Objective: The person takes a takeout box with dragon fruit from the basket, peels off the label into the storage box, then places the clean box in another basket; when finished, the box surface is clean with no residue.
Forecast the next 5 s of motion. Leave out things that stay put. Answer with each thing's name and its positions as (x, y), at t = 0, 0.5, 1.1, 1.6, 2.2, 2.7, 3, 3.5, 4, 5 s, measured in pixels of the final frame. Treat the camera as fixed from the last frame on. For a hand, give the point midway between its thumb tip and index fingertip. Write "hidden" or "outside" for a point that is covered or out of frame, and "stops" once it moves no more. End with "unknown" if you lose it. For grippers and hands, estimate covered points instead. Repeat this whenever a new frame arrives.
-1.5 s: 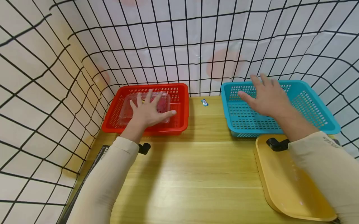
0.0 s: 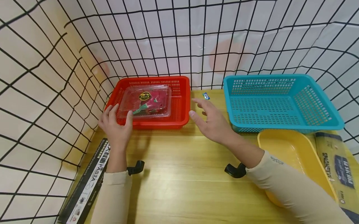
clear plastic box with dragon fruit: (145, 101) (145, 101) (145, 101) (145, 101) (146, 102) (146, 102) (145, 102) (146, 102) (145, 102) (174, 96)
round black and yellow sticker label: (145, 96) (145, 96) (145, 96) (145, 96) (145, 96) (145, 96) (145, 96) (145, 96) (144, 97) (169, 93)
left hand: (128, 108) (119, 112) stops
right hand: (193, 105) (172, 98) (163, 88) (164, 89) (164, 93) (164, 96) (165, 98) (165, 97) (166, 97) (203, 84)

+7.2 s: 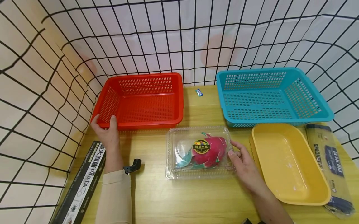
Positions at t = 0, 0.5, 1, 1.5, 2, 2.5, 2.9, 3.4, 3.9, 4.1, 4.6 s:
left hand: (109, 115) (109, 115) (104, 111) (147, 116) (178, 138) (183, 143) stops
right hand: (232, 145) (235, 142) (231, 124) (209, 129) (199, 138) (197, 144) (198, 144) (200, 142) (200, 141) (201, 141) (203, 139)

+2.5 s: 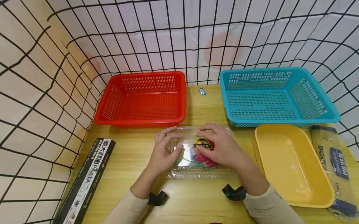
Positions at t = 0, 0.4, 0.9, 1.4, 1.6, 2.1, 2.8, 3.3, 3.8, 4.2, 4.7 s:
round black and yellow sticker label: (203, 145) (203, 145) (203, 145) (203, 146) (203, 146) (204, 146) (209, 134) (233, 129) (266, 139) (284, 143) (284, 149)
right hand: (199, 143) (200, 143) (202, 142) (203, 140) (203, 140) (206, 138) (215, 128) (242, 127) (272, 135) (288, 139) (286, 145)

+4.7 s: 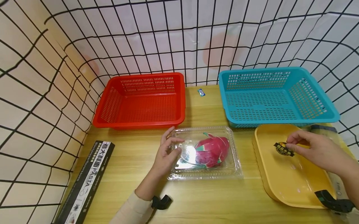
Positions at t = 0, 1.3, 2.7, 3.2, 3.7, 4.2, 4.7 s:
clear plastic box with dragon fruit: (204, 154) (204, 153) (201, 158) (200, 129) (226, 89) (253, 86) (265, 95)
left hand: (184, 145) (184, 145) (178, 143) (173, 113) (202, 80) (237, 74) (249, 80)
right hand: (286, 145) (276, 124) stops

